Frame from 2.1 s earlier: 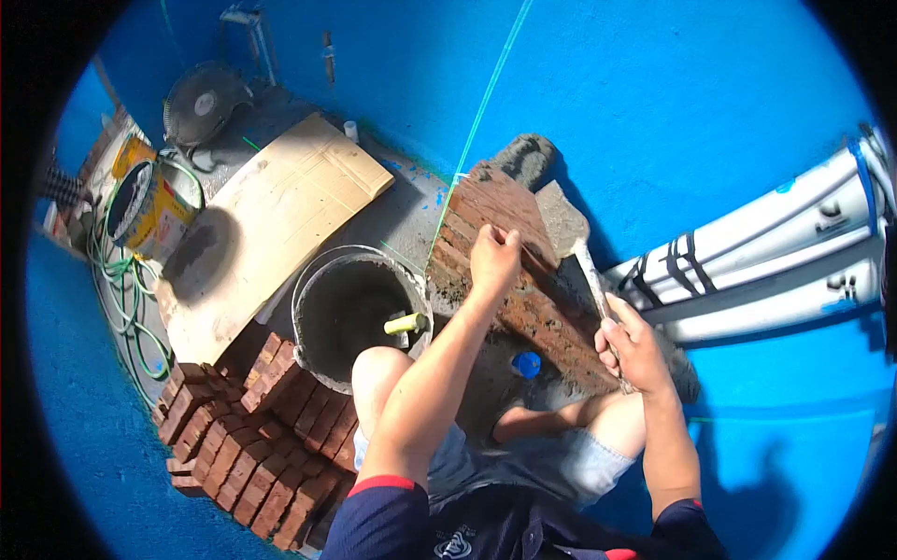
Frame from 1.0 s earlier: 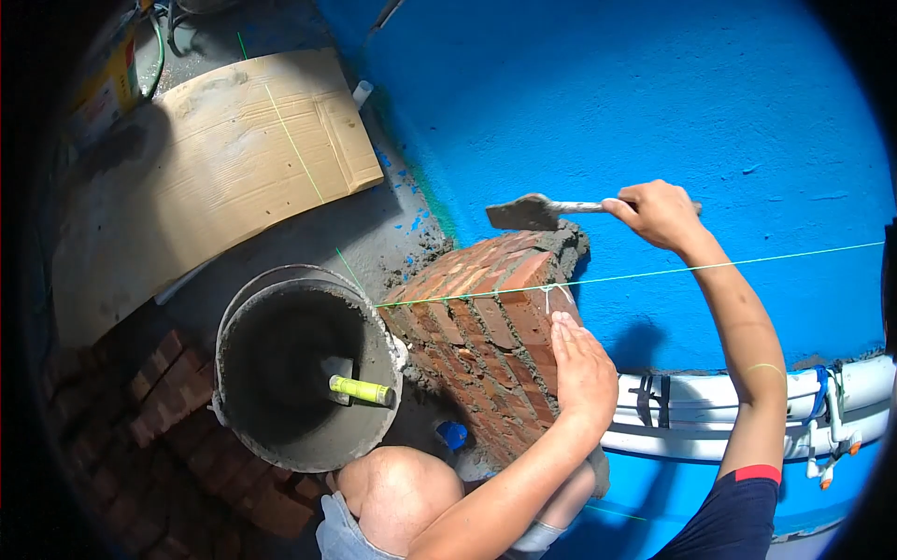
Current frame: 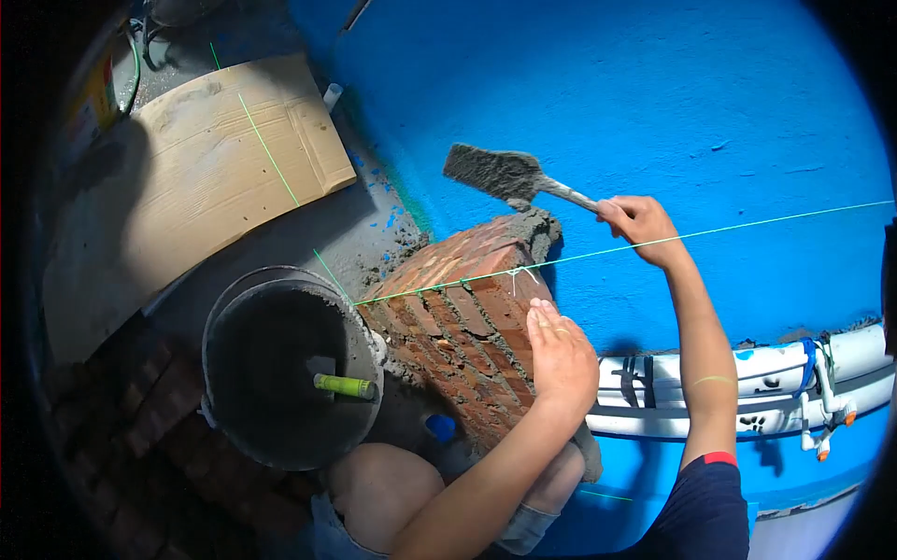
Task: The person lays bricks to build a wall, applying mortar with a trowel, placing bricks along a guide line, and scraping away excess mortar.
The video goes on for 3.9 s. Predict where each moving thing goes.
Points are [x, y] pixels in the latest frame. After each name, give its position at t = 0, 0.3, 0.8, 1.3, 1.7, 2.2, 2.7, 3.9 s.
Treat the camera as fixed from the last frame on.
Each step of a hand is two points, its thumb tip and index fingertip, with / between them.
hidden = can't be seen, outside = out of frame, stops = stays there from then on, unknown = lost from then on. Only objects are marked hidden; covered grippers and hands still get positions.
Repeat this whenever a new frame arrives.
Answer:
long metal brick trowel: [541, 183] [588, 235] [514, 192] [527, 224] [613, 288] [592, 343] [470, 353] hidden
left hand: [577, 342]/[559, 313] [569, 345]/[549, 317] [555, 350]/[540, 326] unknown
right hand: [599, 205]/[604, 224] [617, 275]/[620, 282] [591, 203]/[585, 190] [600, 232]/[598, 231] [636, 351]/[633, 324] [617, 400]/[616, 378] [495, 408]/[496, 404] [577, 518]/[568, 521]

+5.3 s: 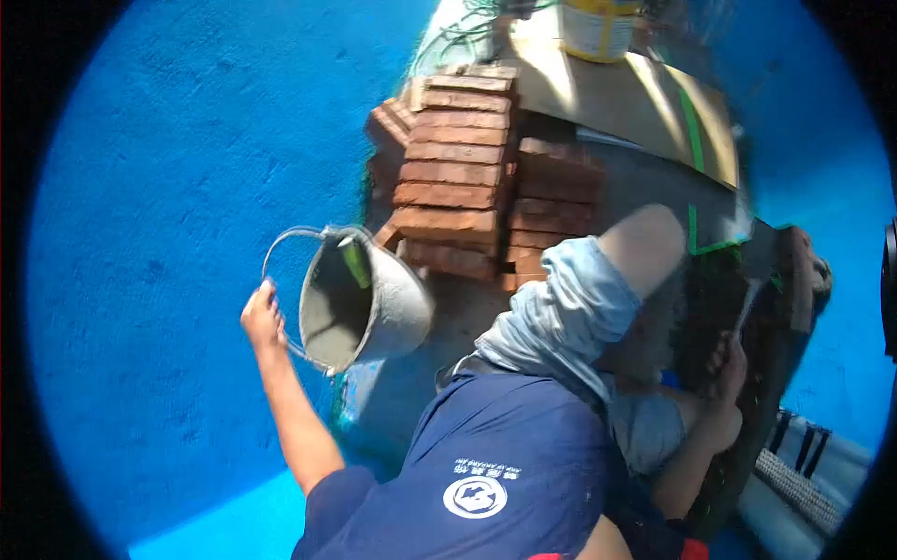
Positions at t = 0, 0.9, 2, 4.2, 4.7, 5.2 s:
long metal brick trowel: [748, 300] [718, 308] [702, 304] [676, 292] [677, 290] [681, 285]
grey bucket with wire handle: [362, 301] [357, 328] [356, 313] stops
left hand: [264, 281]/[272, 290] [300, 334]/[285, 316] [501, 44]/[504, 50] [534, 5]/[547, 10] [531, 3]/[537, 16] [559, 8]/[565, 29]
right hand: [737, 334]/[725, 335] [705, 352]/[691, 356] [692, 345]/[679, 357] [676, 329]/[665, 340] [677, 327]/[665, 337] [682, 321]/[670, 334]

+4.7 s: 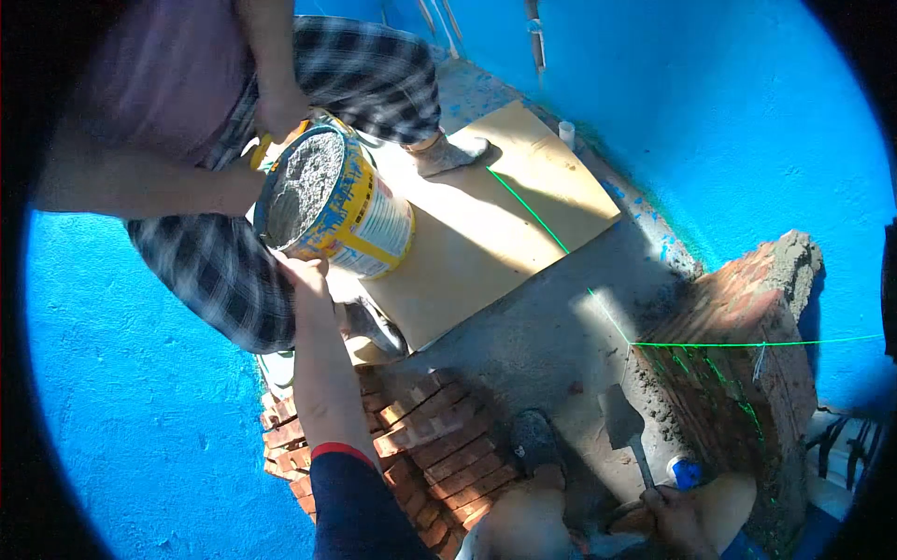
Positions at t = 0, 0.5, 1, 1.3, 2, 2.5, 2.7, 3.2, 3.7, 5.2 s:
long metal brick trowel: [635, 442] [634, 445] [665, 474] [698, 530] [752, 541] [745, 516] [728, 512] [693, 519] [698, 509] [701, 514]
small trowel with green handle: outside outside outside outside outside outside outside outside outside [525, 533]
yellow and blue mortar bucket: [334, 203] [344, 201] [469, 292] [541, 341] [567, 394] [570, 408] stops
left hand: [268, 243]/[291, 238] [283, 244]/[318, 238] [355, 330]/[385, 307] [424, 357]/[457, 342] [524, 457]/[536, 432] [531, 473]/[539, 474] [489, 549]/[489, 546] outside outside outside
right hand: [650, 494]/[643, 505] [649, 495]/[645, 509] [670, 540]/[657, 546] outside outside outside/[704, 554] [706, 559]/[693, 550] outside/[692, 535] [683, 550]/[667, 548] [694, 555]/outside

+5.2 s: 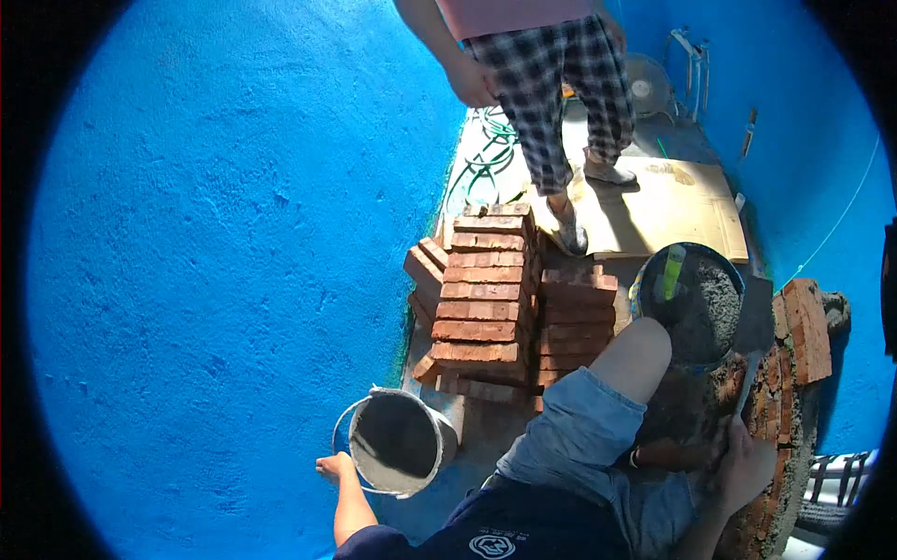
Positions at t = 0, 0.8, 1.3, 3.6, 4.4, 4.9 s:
long metal brick trowel: [753, 358] [729, 357] [741, 352] [742, 331] [714, 335] [626, 243]
grey bucket with wire handle: [401, 441] [373, 395] [324, 290] [511, 62] stops
left hand: [329, 462]/[317, 463] [302, 365]/[308, 368] [224, 194]/[215, 212] unknown
right hand: [739, 421]/[737, 456] [718, 396]/[704, 405] [725, 399]/[710, 407] [724, 380]/[709, 389] [706, 390]/[690, 398] [636, 332]/[647, 291]

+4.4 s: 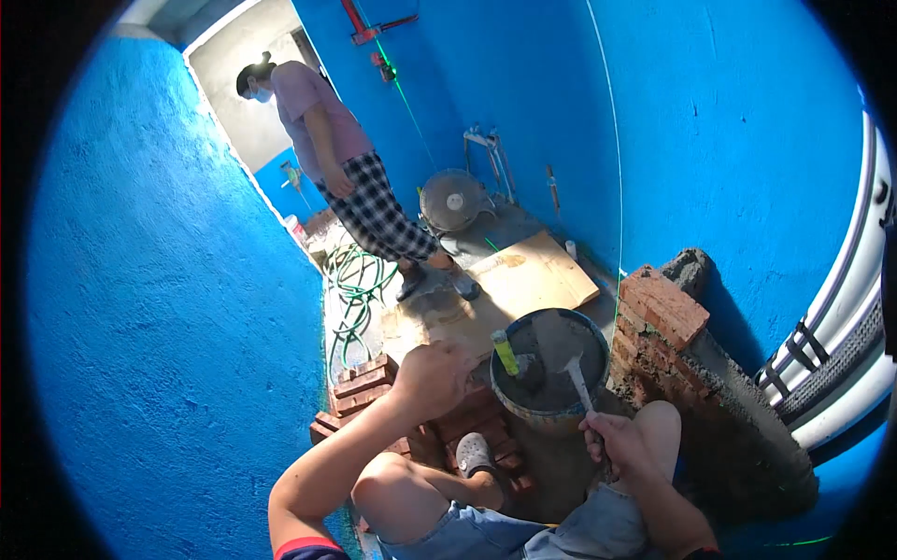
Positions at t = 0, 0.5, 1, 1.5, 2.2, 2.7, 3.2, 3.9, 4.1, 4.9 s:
long metal brick trowel: [575, 370] [448, 350] [412, 366] [452, 355] [444, 356] [372, 317] [406, 323] [607, 329] [622, 322] [593, 348]
left hand: [474, 369]/[464, 367] [470, 363]/[491, 372] [442, 371]/[457, 376] [475, 371]/[489, 372] [492, 378]/[509, 392] [419, 349]/[425, 355] [444, 328]/[454, 338] [384, 390]/[384, 394] [394, 390]/[393, 397] [359, 522]/[346, 508]
right hand: [594, 413]/[586, 428] [481, 410]/[479, 376] [469, 451]/[480, 449] [498, 429]/[503, 421] [494, 450]/[501, 433] [507, 402]/[509, 387] [455, 395]/[450, 400] [602, 408]/[602, 420] [600, 414]/[595, 425] [602, 422]/[597, 413]

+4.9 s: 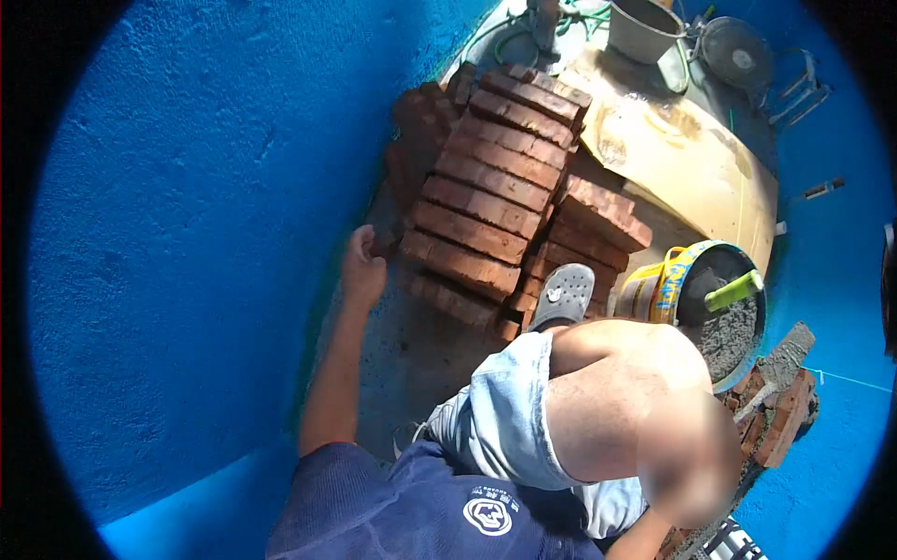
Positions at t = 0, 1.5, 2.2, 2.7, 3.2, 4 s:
long metal brick trowel: [767, 391] [813, 414] [706, 448] [691, 487] hidden hidden
red brick: [384, 244] [398, 328] [286, 318] [704, 64] [843, 470] [829, 426]
left hand: [376, 256]/[372, 228] [396, 335]/[396, 304] [286, 296]/[308, 298] [681, 53]/[711, 78] [835, 468]/[859, 450] [825, 436]/[835, 436]
right hand: [701, 439]/[703, 420] [728, 475]/[717, 482] [643, 494]/[638, 508] [643, 518]/[624, 524] outside unknown

